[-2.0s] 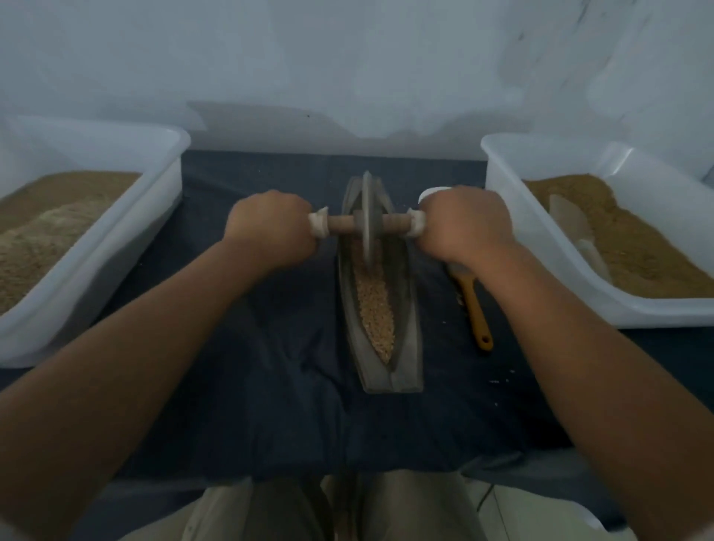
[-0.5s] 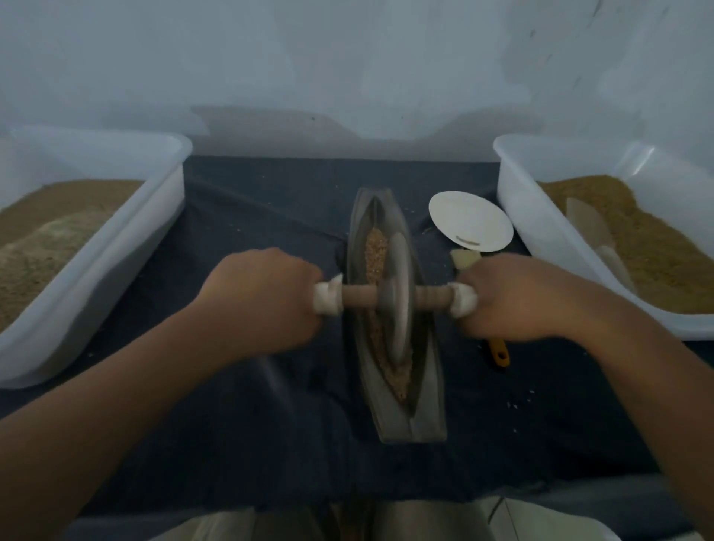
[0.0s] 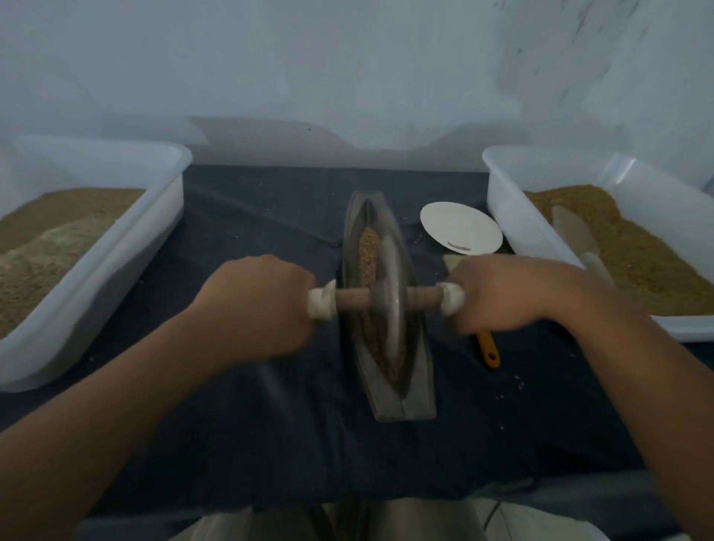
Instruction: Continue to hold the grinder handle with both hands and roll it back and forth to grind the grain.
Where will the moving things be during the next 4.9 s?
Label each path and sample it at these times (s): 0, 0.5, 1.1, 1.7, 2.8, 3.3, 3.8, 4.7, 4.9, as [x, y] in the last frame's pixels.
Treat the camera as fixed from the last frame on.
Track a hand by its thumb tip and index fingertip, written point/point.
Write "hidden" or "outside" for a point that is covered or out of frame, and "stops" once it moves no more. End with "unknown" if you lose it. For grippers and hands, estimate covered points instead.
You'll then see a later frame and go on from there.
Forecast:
metal grinding wheel with wooden handles: [389, 298] [381, 264] [388, 263] [379, 265] [378, 249] [376, 226] [380, 233] [382, 309] [380, 255]
left hand: [307, 312]/[283, 311] [311, 286]/[291, 287] [316, 271]/[299, 268] [314, 275]/[291, 279] [314, 265]/[297, 266] [317, 242]/[301, 243] [325, 237]/[303, 240] [299, 327]/[273, 328] [315, 268]/[291, 272]
right hand: [455, 328]/[471, 324] [433, 280]/[449, 283] [434, 282]/[450, 285] [429, 276]/[446, 281] [426, 255]/[441, 261] [411, 226]/[438, 239] [418, 238]/[439, 251] [444, 314]/[468, 318] [422, 263]/[448, 267]

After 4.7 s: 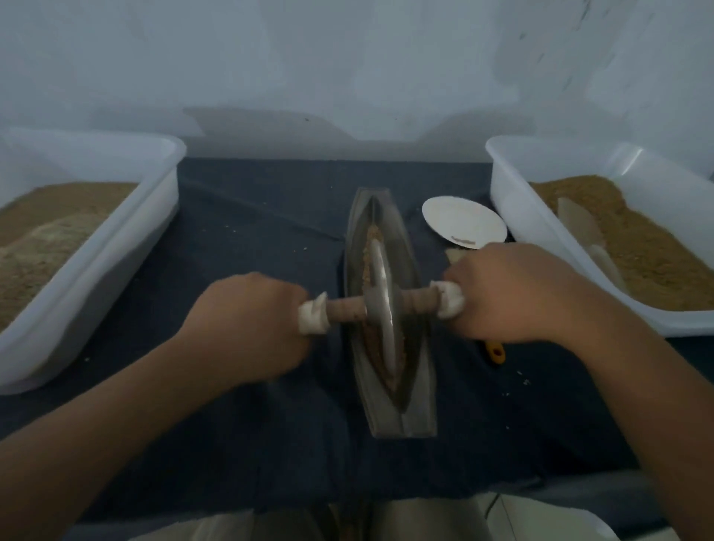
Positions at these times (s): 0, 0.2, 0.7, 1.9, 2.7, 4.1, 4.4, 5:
metal grinding wheel with wooden handles: [385, 306] [382, 249] [378, 284] [392, 290] [384, 223] [381, 270] [381, 264] [382, 261]
left hand: [299, 324]/[273, 326] [315, 264]/[291, 268] [311, 300]/[279, 308] [311, 299]/[286, 301] [331, 231]/[302, 233] [314, 284]/[291, 287] [313, 276]/[289, 284] [317, 272]/[292, 281]
right hand: [448, 309]/[473, 314] [425, 257]/[451, 261] [429, 273]/[461, 282] [442, 303]/[467, 311] [424, 234]/[441, 243] [431, 263]/[460, 274] [426, 258]/[453, 268] [426, 254]/[449, 266]

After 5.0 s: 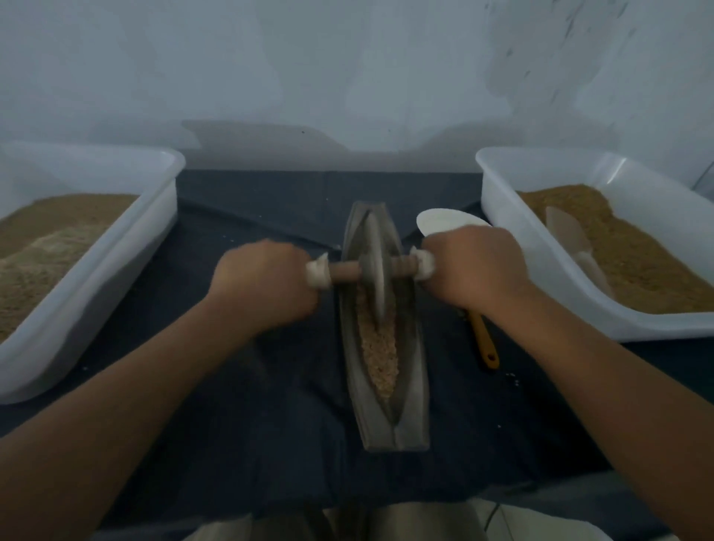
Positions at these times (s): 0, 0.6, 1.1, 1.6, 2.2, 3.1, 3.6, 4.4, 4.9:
metal grinding wheel with wooden handles: [376, 269] [373, 253] [385, 290] [389, 311] [381, 320] [374, 237] [376, 253] [373, 273] [377, 254]
left hand: [313, 281]/[288, 290] [313, 266]/[292, 270] [312, 298]/[285, 304] [304, 317]/[274, 321] [293, 332]/[259, 335] [316, 244]/[295, 246] [313, 260]/[287, 263] [305, 281]/[283, 289] [310, 260]/[292, 261]
right hand: [418, 263]/[441, 274] [419, 250]/[439, 261] [436, 296]/[459, 299] [448, 321]/[467, 324] [443, 317]/[470, 327] [417, 235]/[437, 251] [418, 250]/[441, 265] [434, 266]/[448, 280] [422, 250]/[444, 268]

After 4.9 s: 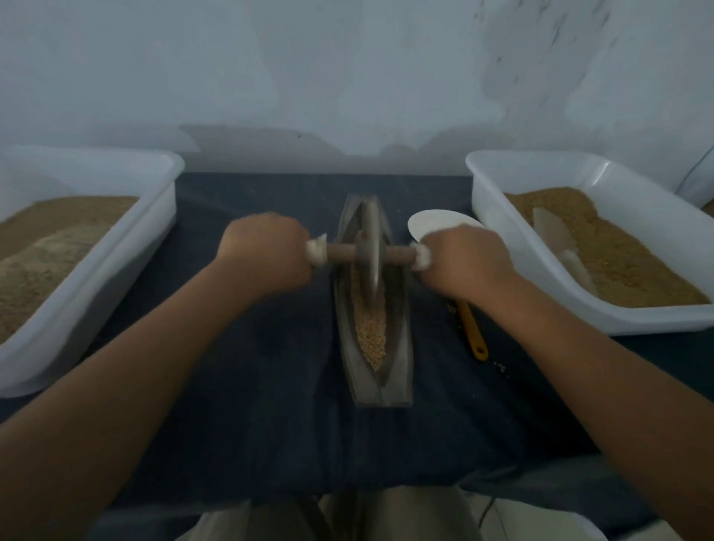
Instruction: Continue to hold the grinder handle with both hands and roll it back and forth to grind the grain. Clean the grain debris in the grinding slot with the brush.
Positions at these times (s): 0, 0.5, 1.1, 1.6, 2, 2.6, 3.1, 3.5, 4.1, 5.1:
metal grinding wheel with wooden handles: [370, 253] [374, 240] [369, 250] [366, 237] [365, 290] [342, 261] [331, 256] [317, 238] [321, 240] [322, 235]
orange-handled brush: [465, 312] [465, 312] [465, 312] [465, 312] [465, 312] [466, 296] [483, 285] [429, 216] [386, 230] [383, 226]
left hand: [306, 259]/[288, 260] [319, 243]/[297, 242] [308, 258]/[291, 262] [312, 247]/[294, 250] [304, 303]/[284, 310] [297, 277]/[294, 289] [300, 284]/[288, 290] [301, 280]/[289, 284] [298, 278]/[286, 282] [296, 276]/[284, 286]
right hand: [414, 250]/[435, 267] [413, 239]/[432, 256] [414, 245]/[435, 260] [412, 234]/[428, 247] [430, 283]/[443, 290] [453, 301]/[465, 276] [487, 283]/[460, 288] [422, 205]/[428, 218] [377, 225]/[386, 235] [386, 211]/[397, 232]

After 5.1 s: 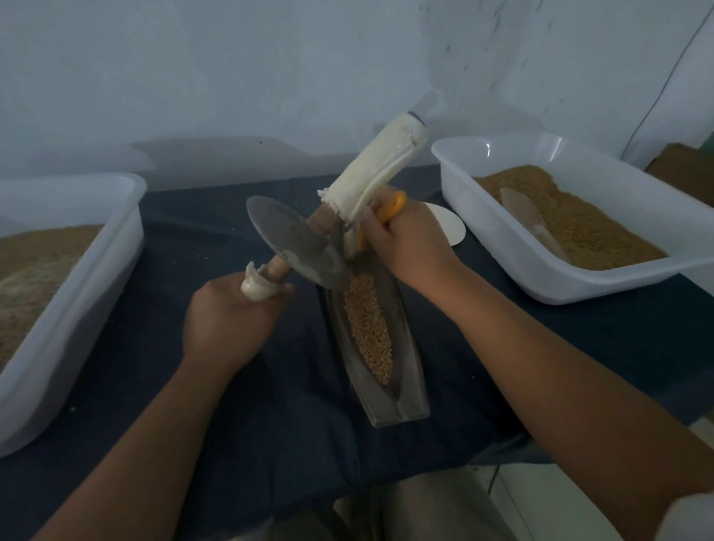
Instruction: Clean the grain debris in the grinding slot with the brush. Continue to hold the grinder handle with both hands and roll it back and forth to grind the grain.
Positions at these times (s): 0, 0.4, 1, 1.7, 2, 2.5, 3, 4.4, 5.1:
metal grinding wheel with wooden handles: [305, 240] [305, 239] [315, 243] [321, 247] [324, 248] [329, 261] [356, 280] [370, 296] [352, 249]
orange-handled brush: [369, 224] [432, 231] [393, 298] [397, 297] [437, 282] [462, 276] hidden [491, 298] [491, 298]
left hand: [285, 285]/[272, 296] [284, 284]/[273, 291] [289, 289]/[272, 307] [294, 287]/[282, 288] [294, 291]/[280, 303] [289, 286]/[274, 315] [298, 289]/[274, 310] [289, 328]/[271, 331] [298, 266]/[279, 268]
right hand: [366, 208]/[378, 228] [432, 177]/[430, 219] [376, 256]/[391, 287] [392, 253]/[401, 284] [428, 247]/[433, 279] [487, 314]/[451, 274] [416, 295]/[401, 230] [418, 289]/[443, 296] [394, 238]/[417, 249]

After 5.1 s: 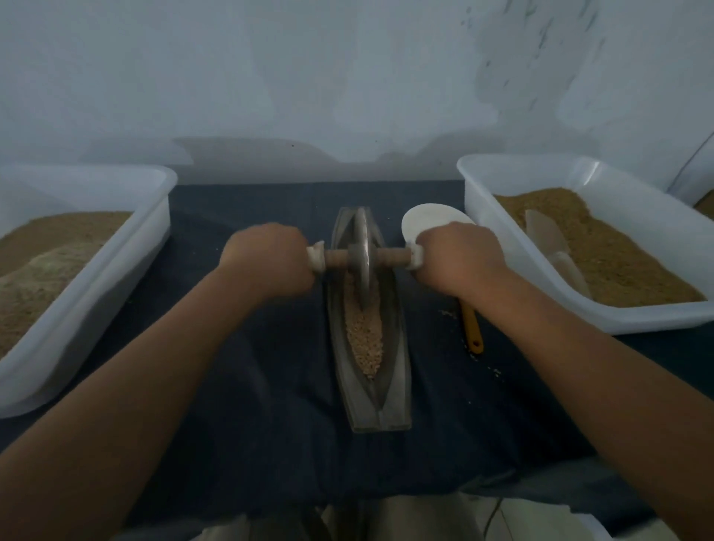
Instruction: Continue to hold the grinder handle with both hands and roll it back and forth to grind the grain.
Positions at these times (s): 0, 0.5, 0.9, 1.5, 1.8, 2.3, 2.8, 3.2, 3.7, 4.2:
metal grinding wheel with wooden handles: [364, 258] [365, 268] [370, 305] [363, 283] [365, 271] [362, 254] [361, 249] [360, 258] [361, 283] [375, 308]
left hand: [309, 269]/[290, 269] [307, 279]/[284, 281] [298, 318]/[274, 318] [301, 299]/[279, 304] [301, 291]/[284, 292] [306, 268]/[288, 270] [309, 262]/[291, 262] [304, 271]/[283, 270] [298, 301]/[273, 303] [291, 312]/[276, 308]
right hand: [408, 250]/[430, 264] [413, 264]/[435, 280] [433, 315]/[452, 319] [413, 277]/[439, 288] [412, 273]/[430, 280] [402, 244]/[424, 260] [403, 243]/[424, 256] [405, 254]/[428, 269] [410, 283]/[432, 291] [435, 342]/[439, 341]

